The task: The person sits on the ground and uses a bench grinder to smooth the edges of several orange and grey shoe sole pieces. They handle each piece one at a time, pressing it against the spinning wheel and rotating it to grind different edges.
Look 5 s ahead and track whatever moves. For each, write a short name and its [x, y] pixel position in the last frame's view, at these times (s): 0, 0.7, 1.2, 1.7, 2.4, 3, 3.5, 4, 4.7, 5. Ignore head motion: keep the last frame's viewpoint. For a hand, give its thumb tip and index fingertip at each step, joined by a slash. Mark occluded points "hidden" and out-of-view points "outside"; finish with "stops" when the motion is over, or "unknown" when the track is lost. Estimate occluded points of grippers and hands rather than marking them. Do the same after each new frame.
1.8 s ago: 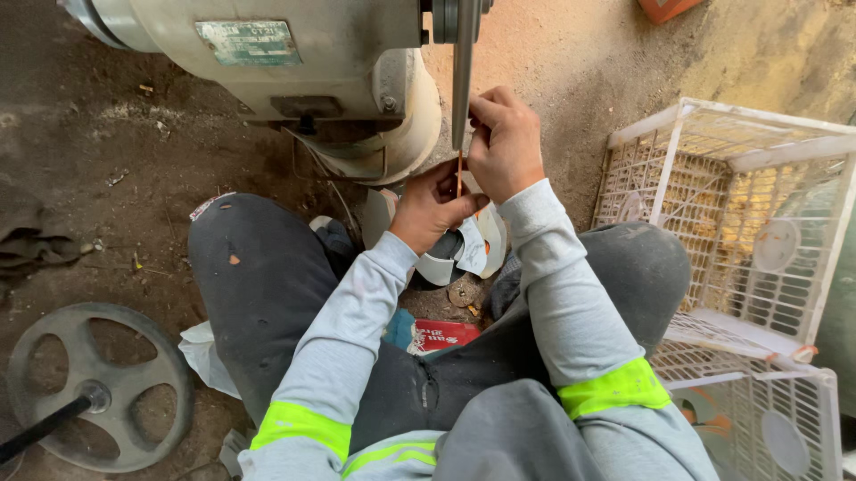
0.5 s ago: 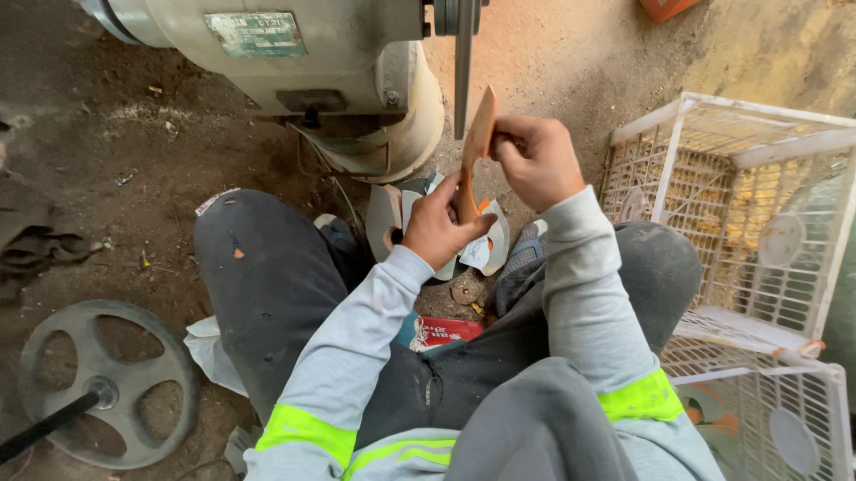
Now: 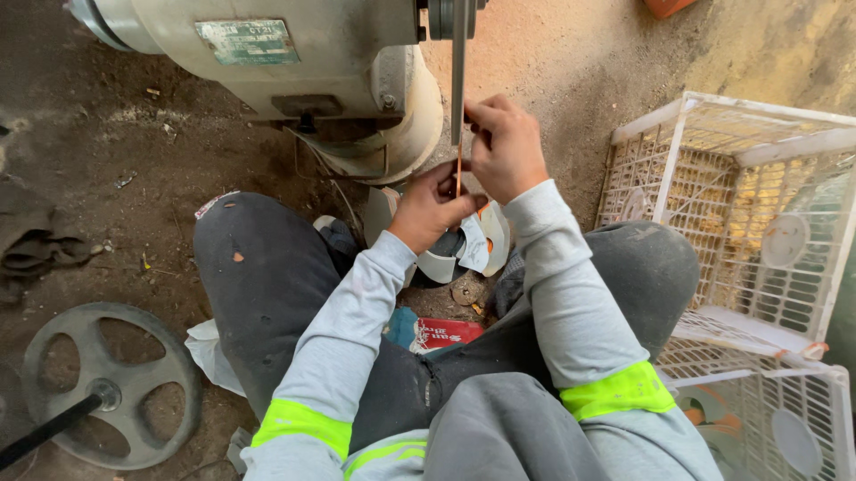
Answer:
orange curved sole piece: [460, 160] [501, 174] [468, 119] [482, 174] [466, 138] [475, 120] [469, 134] [493, 199] [471, 125] [468, 134]
left hand: [484, 201]/[480, 172] [482, 235]/[464, 180] [479, 183]/[481, 157] [461, 227]/[458, 190] [474, 211]/[479, 186] [483, 192]/[482, 167] [478, 201]/[480, 183] [511, 257]/[491, 234] [478, 171]/[485, 159] [475, 180]/[488, 171]
right hand: [488, 131]/[464, 103] [509, 155]/[508, 152] [498, 117]/[473, 84] [521, 163]/[493, 160] [494, 152]/[472, 117] [502, 122]/[481, 90] [494, 144]/[473, 96] [505, 207]/[492, 171] [502, 112]/[477, 82] [499, 127]/[469, 93]

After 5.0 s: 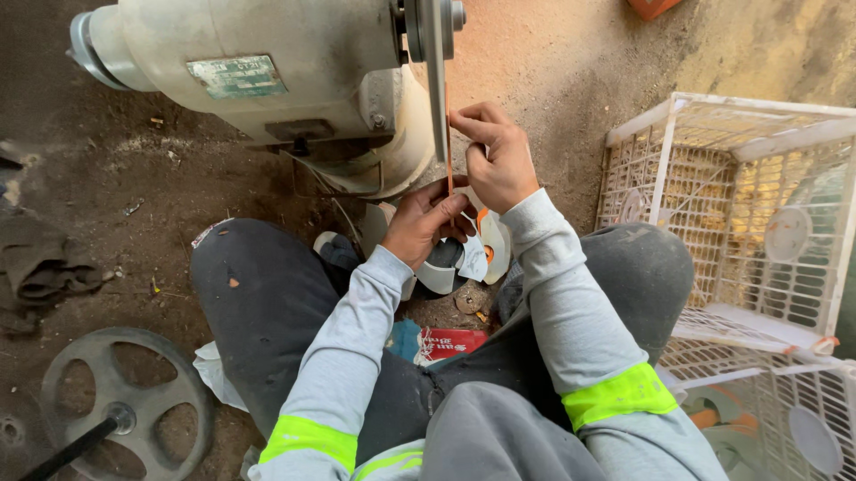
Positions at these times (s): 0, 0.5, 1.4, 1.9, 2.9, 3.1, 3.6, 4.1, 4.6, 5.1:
orange curved sole piece: [449, 154] [460, 176] [444, 155] [449, 182] [453, 172] [442, 175] [459, 205] [470, 205] [462, 224] [478, 243]
left hand: [459, 198]/[472, 188] [471, 231]/[465, 215] [460, 200]/[464, 181] [464, 232]/[439, 197] [469, 225]/[467, 200] [455, 200]/[464, 184] [426, 241]/[416, 197] [426, 233]/[403, 186] [418, 236]/[405, 208] [408, 225]/[394, 198]
right hand: [479, 146]/[447, 114] [497, 164]/[466, 148] [473, 136]/[443, 100] [501, 177]/[470, 160] [477, 170]/[454, 157] [469, 150]/[438, 113] [515, 175]/[482, 172] [485, 205]/[483, 197] [479, 221]/[473, 214] [444, 259]/[448, 238]

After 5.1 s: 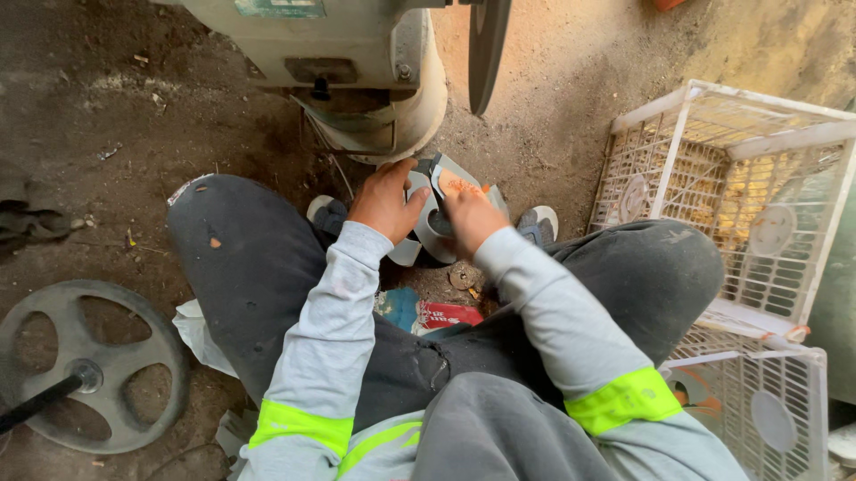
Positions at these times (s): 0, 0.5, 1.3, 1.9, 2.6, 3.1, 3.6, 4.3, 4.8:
grey curved sole piece: [435, 240] [426, 214] [522, 186] [507, 107] [509, 133] [499, 108] [504, 126] [510, 90] [512, 151]
left hand: [425, 190]/[411, 161] [423, 191]/[411, 161] [481, 217]/[485, 229] [488, 153]/[490, 143] [480, 200]/[467, 160] [488, 186]/[488, 161] [477, 199]/[473, 166] [493, 156]/[494, 164] [475, 205]/[463, 168]
right hand: [451, 232]/[457, 210] [442, 253]/[446, 231] [542, 155]/[532, 141] [509, 80]/[490, 36] [529, 123]/[505, 100] [509, 115]/[487, 78] [527, 122]/[507, 99] [510, 101]/[493, 52] [533, 145]/[504, 128]

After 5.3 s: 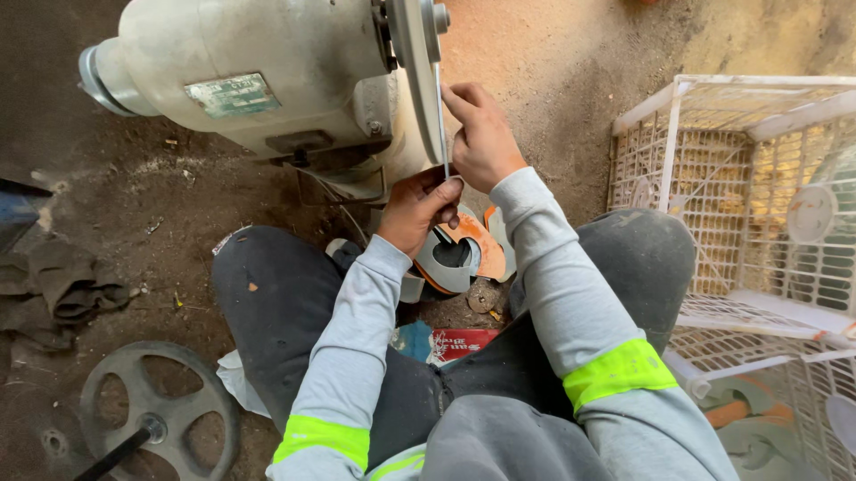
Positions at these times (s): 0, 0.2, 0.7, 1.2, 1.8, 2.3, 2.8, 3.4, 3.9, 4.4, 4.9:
grey curved sole piece: [443, 134] [443, 134] [457, 190] [481, 225] [446, 137] [447, 159] [455, 163] [448, 181] [448, 160] [447, 184] [469, 206]
left hand: [456, 183]/[464, 184] [455, 187]/[460, 193] [469, 250]/[466, 234] [479, 282]/[450, 209] [474, 189]/[469, 167] [476, 211]/[473, 188] [484, 224]/[467, 192] [477, 225]/[466, 195] [481, 224]/[465, 186] [476, 245]/[457, 210] [438, 255]/[441, 198]
right hand: [467, 131]/[439, 85] [467, 140]/[439, 92] [478, 198]/[451, 174] [511, 196]/[497, 179] [474, 135]/[443, 98] [479, 159]/[443, 122] [483, 154]/[455, 136] [472, 162]/[443, 141] [474, 156]/[444, 137] [478, 186]/[448, 175] [494, 180]/[477, 163]

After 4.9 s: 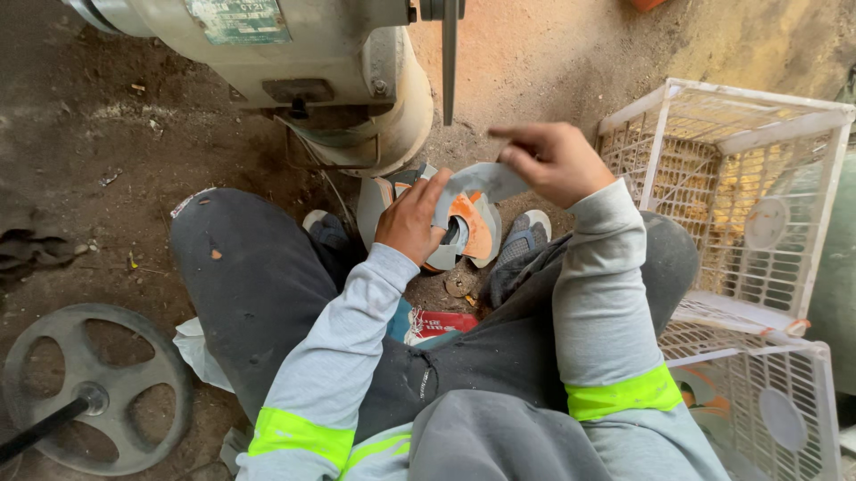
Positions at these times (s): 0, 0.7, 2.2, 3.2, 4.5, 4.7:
grey curved sole piece: [475, 179] [474, 134] [482, 133] [471, 169] [442, 193] [475, 230]
left hand: [435, 229]/[445, 169] [489, 194]/[480, 171] [480, 197]/[478, 170] [440, 222]/[439, 188] [415, 204]/[401, 178] [412, 200]/[397, 175]
right hand: [506, 153]/[490, 134] [480, 151]/[494, 138] [507, 133]/[482, 100] [504, 178]/[488, 135] [452, 221]/[475, 190] [429, 235]/[443, 205]

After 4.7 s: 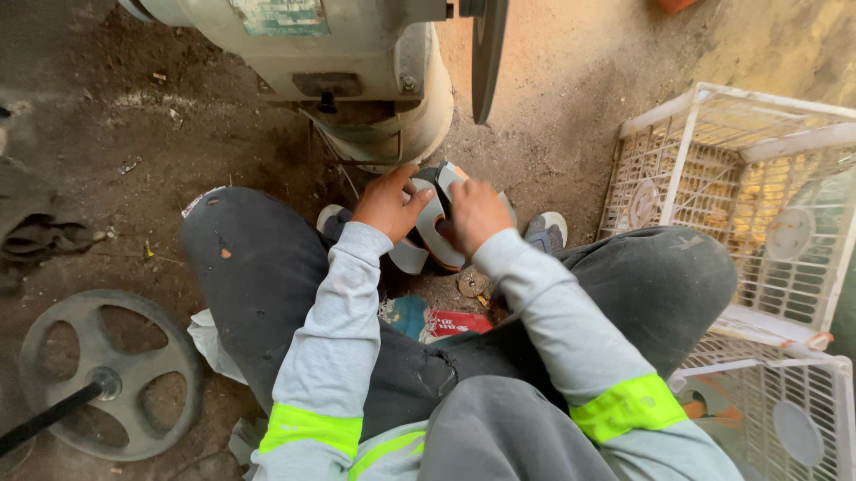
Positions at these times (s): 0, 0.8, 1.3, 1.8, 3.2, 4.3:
grey curved sole piece: [436, 240] [427, 203] [486, 148] [493, 110] [484, 102] [485, 103]
left hand: [429, 193]/[414, 168] [388, 188]/[372, 164] [488, 220]/[474, 177] [501, 178]/[493, 156] [498, 160]/[495, 142] [498, 156]/[497, 152]
right hand: [443, 229]/[458, 200] [429, 251]/[432, 221] [481, 179]/[502, 147] [511, 104]/[500, 82] [517, 87]/[493, 41] [515, 99]/[489, 47]

